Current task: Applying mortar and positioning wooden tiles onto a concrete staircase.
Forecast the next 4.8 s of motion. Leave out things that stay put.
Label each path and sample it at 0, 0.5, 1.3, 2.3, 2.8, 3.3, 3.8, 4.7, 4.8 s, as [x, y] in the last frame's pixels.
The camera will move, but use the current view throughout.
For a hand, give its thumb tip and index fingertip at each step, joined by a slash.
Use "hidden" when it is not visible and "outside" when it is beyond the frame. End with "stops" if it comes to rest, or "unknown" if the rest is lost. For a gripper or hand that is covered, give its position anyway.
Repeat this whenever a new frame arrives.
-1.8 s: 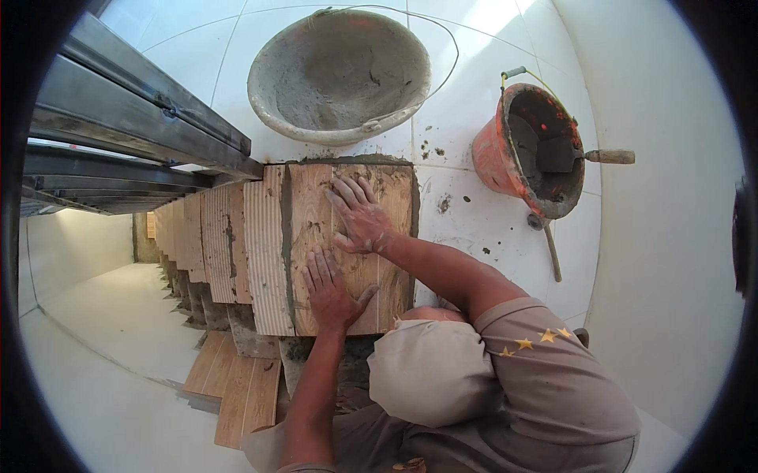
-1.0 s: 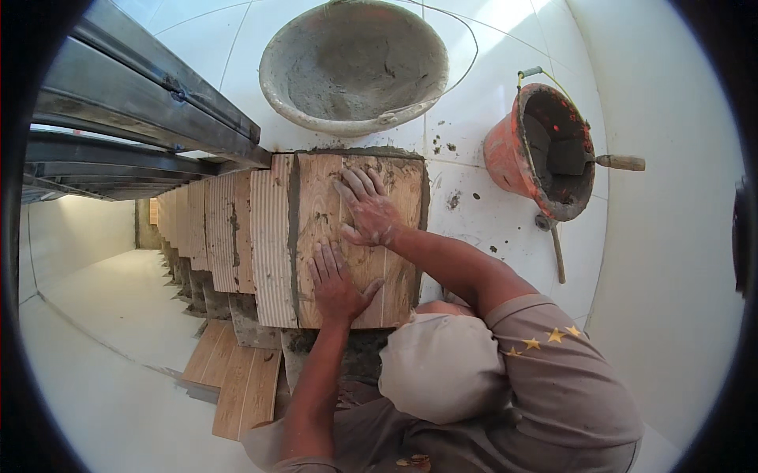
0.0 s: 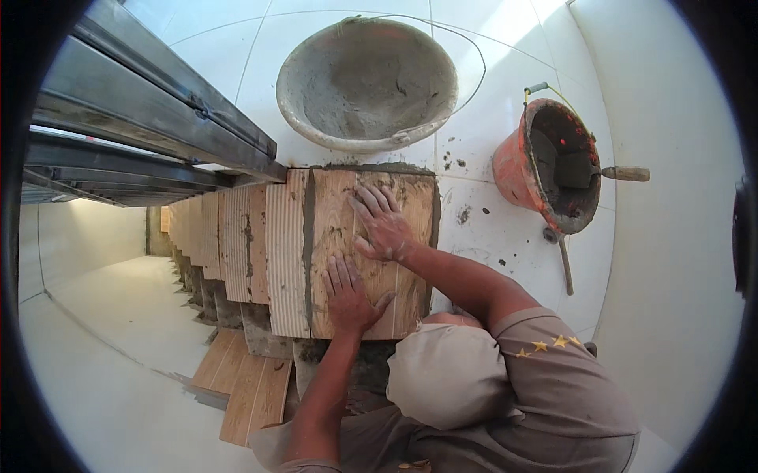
left hand: [392, 293]/[346, 258] [391, 291]/[345, 257] [393, 289]/[347, 256] [387, 283]/[341, 253] [393, 267]/[343, 237] [400, 255]/[348, 220] stops
right hand: [357, 241]/[352, 194] [356, 238]/[354, 194] [358, 237]/[355, 194] [349, 235]/[348, 192] [355, 227]/[344, 192] [357, 221]/[345, 190] [359, 224]/[346, 192] stops

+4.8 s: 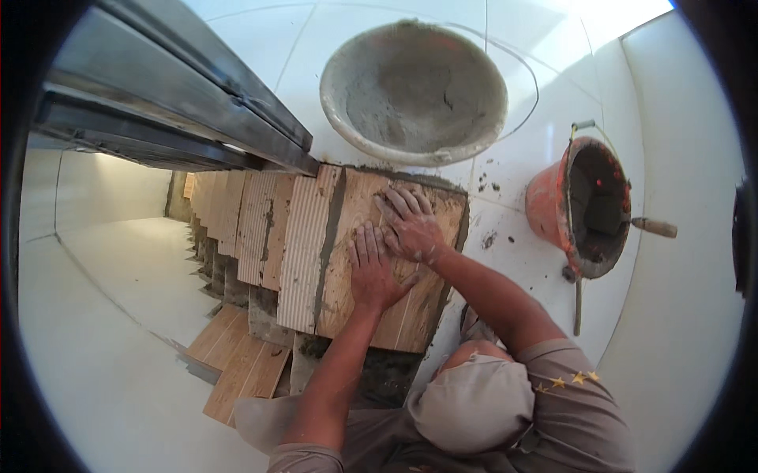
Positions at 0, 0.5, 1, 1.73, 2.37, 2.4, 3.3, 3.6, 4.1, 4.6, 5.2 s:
right hand: [386, 234]/[378, 200] [384, 222]/[377, 193] [364, 186]/[352, 164] [449, 200]/[443, 182] [452, 203]/[452, 193] [453, 205]/[454, 195] [439, 333]/[433, 316] [458, 305]/[451, 291] [460, 283]/[453, 270] [438, 305]/[430, 289] [388, 272]/[386, 252]

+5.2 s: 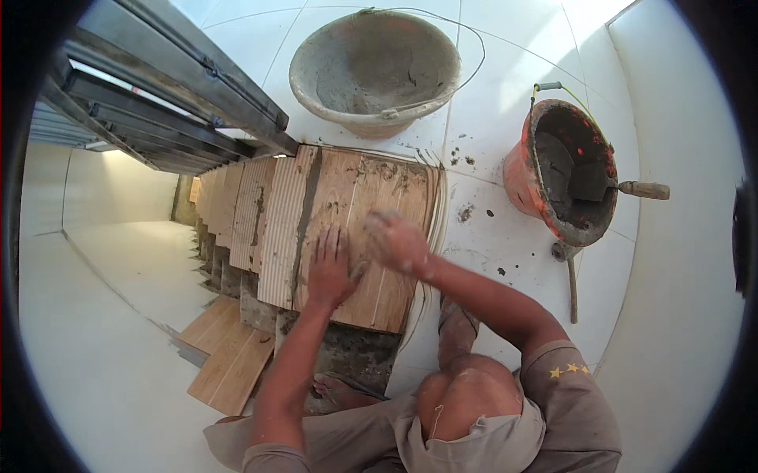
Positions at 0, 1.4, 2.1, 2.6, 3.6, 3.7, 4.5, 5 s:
right hand: [366, 248]/[364, 229] [376, 208]/[370, 182] [375, 204]/[370, 178] [366, 204]/[360, 179] [357, 205]/[346, 178] stops

